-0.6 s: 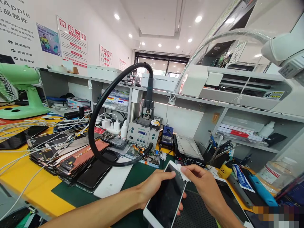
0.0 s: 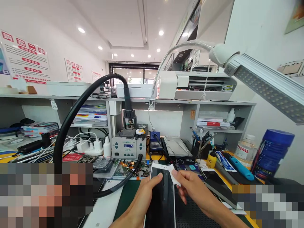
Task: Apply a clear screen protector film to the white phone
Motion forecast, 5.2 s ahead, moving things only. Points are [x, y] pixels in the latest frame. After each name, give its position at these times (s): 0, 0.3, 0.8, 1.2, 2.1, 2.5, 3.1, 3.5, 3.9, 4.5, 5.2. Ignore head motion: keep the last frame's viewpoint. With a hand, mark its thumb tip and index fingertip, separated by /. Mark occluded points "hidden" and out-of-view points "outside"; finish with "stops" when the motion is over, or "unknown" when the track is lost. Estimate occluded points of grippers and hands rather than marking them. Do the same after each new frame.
white smartphone: [161, 198] [154, 191] [152, 188] [154, 197] [158, 194] [164, 206] [165, 210] [169, 211] [163, 203] [157, 196] [150, 183]
small white wiping cloth: [174, 175] [168, 194] [165, 216] [160, 220] [150, 220] [165, 183] [170, 180] [174, 178] [177, 177] [170, 184] [165, 217]
left hand: [165, 172]/[169, 178] [155, 165]/[161, 170] [150, 160]/[162, 172] [150, 162]/[165, 179] [152, 166]/[164, 177] [156, 166]/[177, 185] [160, 169]/[186, 202] [177, 197]/[188, 221] [173, 190]/[181, 193] [162, 170]/[168, 178] [152, 162]/[159, 169]
right hand: [172, 170]/[178, 186] [165, 187]/[176, 205] [161, 212]/[177, 222] [157, 219]/[170, 226] [145, 220]/[163, 224] [160, 179]/[179, 192] [166, 173]/[165, 182] [170, 170]/[172, 186] [173, 170]/[175, 185] [167, 176]/[168, 190] [158, 213]/[165, 222]

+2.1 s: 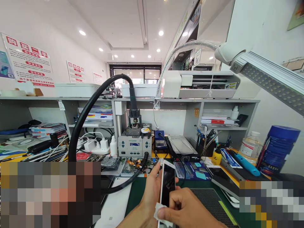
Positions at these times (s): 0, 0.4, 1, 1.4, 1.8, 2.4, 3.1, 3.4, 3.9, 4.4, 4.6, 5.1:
white smartphone: [167, 189] [174, 200] [177, 203] [180, 204] [173, 197] [168, 190] [160, 178] [161, 181] [169, 191] [177, 198] [179, 201] [184, 208]
small white wiping cloth: [161, 213] [174, 178] [179, 175] [184, 173] [186, 172] [179, 179] [177, 210] [178, 214] [181, 187] [192, 177] [190, 178] [184, 183]
left hand: [160, 162]/[173, 173] [164, 163]/[186, 180] [169, 165]/[196, 195] [187, 190]/[200, 213] [183, 184]/[190, 187] [171, 166]/[177, 173] [160, 158]/[167, 165] [161, 160]/[169, 168] [171, 168]/[174, 176] [183, 176]/[190, 185] [185, 181]/[192, 190] [191, 194]/[196, 202]
right hand: [157, 213]/[175, 217] [169, 174]/[188, 186] [176, 168]/[175, 177] [179, 165]/[182, 180] [183, 165]/[185, 179] [177, 171]/[177, 185] [171, 205]/[177, 214] [171, 210]/[183, 216] [177, 181]/[184, 184] [187, 171]/[188, 180] [185, 173]/[189, 183] [178, 176]/[189, 189]

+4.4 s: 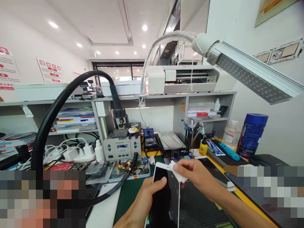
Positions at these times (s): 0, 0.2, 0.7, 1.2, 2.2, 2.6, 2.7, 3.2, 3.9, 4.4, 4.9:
white smartphone: [164, 198] [166, 200] [172, 206] [171, 200] [161, 194] [158, 184] [157, 182] [151, 175] [154, 178] [155, 179] [158, 182]
small white wiping cloth: [178, 173] [176, 175] [172, 181] [176, 168] [152, 220] [155, 213] [156, 212] [162, 206] [165, 197] [167, 188] [170, 180]
left hand: [169, 175]/[177, 181] [171, 179]/[180, 186] [178, 190]/[184, 198] [162, 169]/[189, 192] [150, 161]/[174, 165] [147, 161]/[166, 164] [147, 161]/[164, 164] [143, 157]/[162, 160] [147, 160]/[164, 162] [148, 159]/[163, 160] [151, 162]/[165, 162]
right hand: [173, 168]/[175, 177] [171, 171]/[177, 179] [165, 175]/[176, 185] [171, 160]/[180, 173] [150, 220]/[159, 164] [153, 214]/[159, 165] [155, 211]/[160, 164] [161, 201]/[165, 161] [164, 188]/[165, 189] [165, 180]/[166, 189] [168, 174]/[172, 190]

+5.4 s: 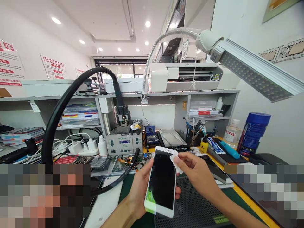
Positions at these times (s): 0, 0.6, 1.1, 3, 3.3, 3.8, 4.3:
white smartphone: [162, 181] [165, 188] [170, 197] [157, 173] [155, 171] [154, 171] [158, 174]
small white wiping cloth: [176, 163] [182, 160] [181, 166] [156, 200] [159, 198] [168, 196] [170, 185]
left hand: [155, 158]/[178, 174] [159, 161]/[184, 178] [162, 164]/[187, 183] [148, 155]/[165, 155] [147, 153]/[163, 155] [146, 153]/[165, 159] [150, 156]/[164, 157]
right hand: [175, 158]/[173, 160] [179, 152]/[183, 167] [175, 157]/[186, 170] [154, 203]/[167, 160] [156, 199]/[166, 158] [166, 195]/[165, 157] [167, 176]/[164, 157]

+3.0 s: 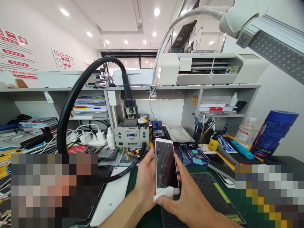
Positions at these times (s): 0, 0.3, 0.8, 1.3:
small white wiping cloth: [163, 193] [167, 192] [178, 191] [180, 180]
right hand: [162, 196]/[175, 155] [164, 192]/[174, 153] [176, 190]/[174, 152] [177, 171]/[173, 152]

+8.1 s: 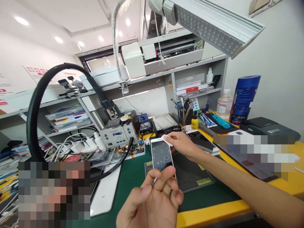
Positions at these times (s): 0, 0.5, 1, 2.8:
white smartphone: [162, 161] [162, 160] [160, 153] [144, 149]
small white wiping cloth: [167, 140] [168, 137] [173, 133] [148, 166]
right hand: [162, 137]/[163, 142] [163, 133]/[163, 139] [167, 128]/[166, 135] [147, 170]/[152, 139]

